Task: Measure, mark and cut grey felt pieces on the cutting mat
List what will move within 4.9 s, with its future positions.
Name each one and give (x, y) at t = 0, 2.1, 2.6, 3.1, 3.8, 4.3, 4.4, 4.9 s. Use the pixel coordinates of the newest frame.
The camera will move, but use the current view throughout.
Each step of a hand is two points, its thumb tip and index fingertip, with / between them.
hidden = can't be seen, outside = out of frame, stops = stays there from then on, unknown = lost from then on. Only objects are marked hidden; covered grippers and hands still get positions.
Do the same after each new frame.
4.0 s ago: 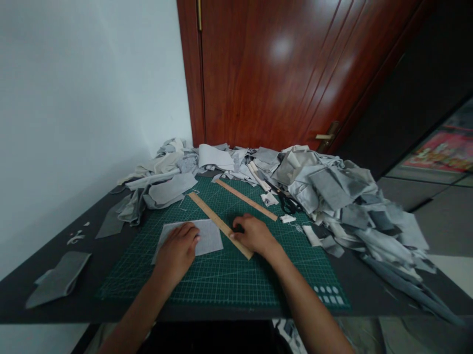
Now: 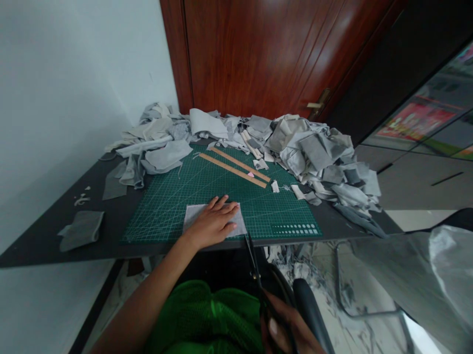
large black scissors: (259, 283) (255, 278) (254, 279) (254, 279) (252, 267) stops
right hand: (273, 319)/(257, 291) (257, 306)/(250, 285) unknown

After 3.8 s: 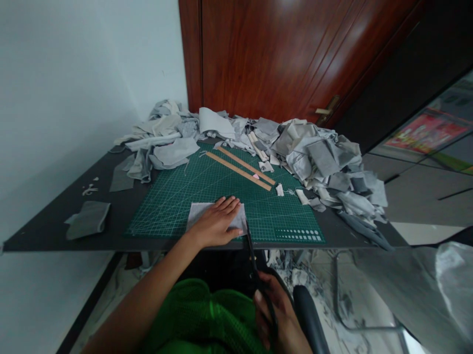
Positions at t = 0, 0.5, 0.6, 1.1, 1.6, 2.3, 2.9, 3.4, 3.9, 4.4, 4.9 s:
large black scissors: (255, 269) (254, 267) (254, 267) (254, 269) (255, 270) (253, 270) (254, 270) (255, 270) (252, 259) stops
left hand: (241, 232)/(241, 206) (241, 222)/(242, 208) stops
right hand: (257, 289)/(254, 276) (255, 287)/(252, 275) (255, 289)/(253, 275) (255, 292)/(253, 277) (257, 293)/(255, 279) (255, 294)/(255, 278) (254, 294)/(256, 279) (259, 290)/(256, 281) (252, 274)/(251, 264) stops

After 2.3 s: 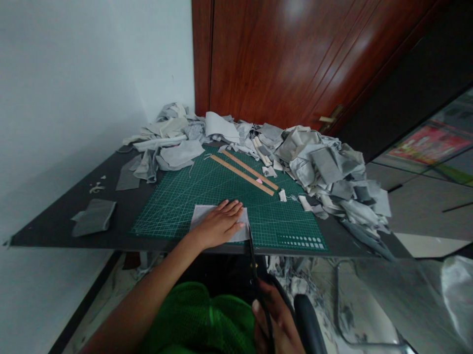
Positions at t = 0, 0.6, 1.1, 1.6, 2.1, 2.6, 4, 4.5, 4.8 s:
large black scissors: (255, 274) (256, 275) (257, 275) (253, 263) (254, 263) (253, 261) (253, 260) (254, 255) (253, 252)
right hand: (256, 299)/(256, 283) (256, 299)/(257, 284) (260, 296)/(257, 286) (254, 279)/(252, 269) (255, 278)/(252, 268) (252, 278)/(252, 266) (252, 279)/(251, 266) (256, 266)/(253, 260) (252, 260)/(251, 255)

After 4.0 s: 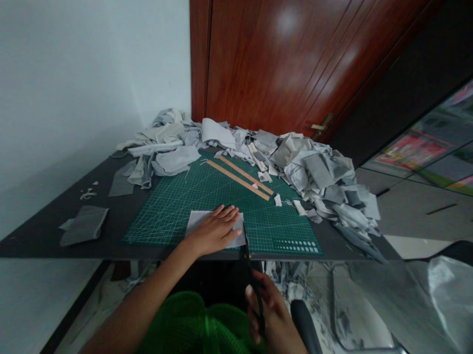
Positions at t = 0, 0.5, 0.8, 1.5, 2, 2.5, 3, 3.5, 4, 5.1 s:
large black scissors: (250, 267) (251, 262) (250, 259) (249, 259) (249, 257) stops
left hand: (239, 233)/(242, 217) (243, 238)/(242, 215) stops
right hand: (250, 287)/(248, 274) (253, 273)/(250, 267) (250, 267)/(248, 262) (249, 269)/(247, 261) (251, 267)/(248, 261) (252, 260)/(252, 254) (253, 258)/(252, 255) (253, 262)/(253, 255) stops

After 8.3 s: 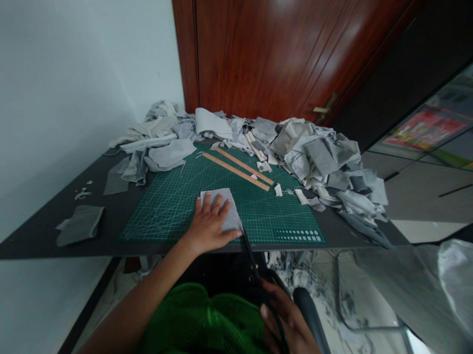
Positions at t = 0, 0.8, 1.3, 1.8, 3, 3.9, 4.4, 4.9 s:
large black scissors: (257, 276) (257, 276) (258, 272) hidden (254, 268) (255, 270) (252, 259) (250, 259)
left hand: (239, 233)/(230, 203) (240, 234)/(229, 203) (236, 226)/(231, 204) (233, 220)/(232, 203) (232, 216)/(231, 203) stops

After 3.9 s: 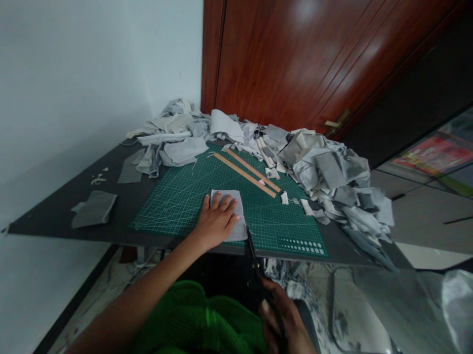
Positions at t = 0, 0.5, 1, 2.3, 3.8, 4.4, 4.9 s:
light grey felt rectangle: (228, 214) (227, 214) hidden (227, 215) hidden (229, 230) (228, 229)
large black scissors: (259, 274) (255, 263) (253, 262) (254, 257) (252, 256) (256, 268) (253, 261)
right hand: (265, 298)/(259, 283) (259, 284)/(258, 268) (257, 285)/(255, 268) (257, 274)/(256, 263) (253, 269)/(251, 259) (260, 289)/(256, 276) (255, 278)/(253, 265)

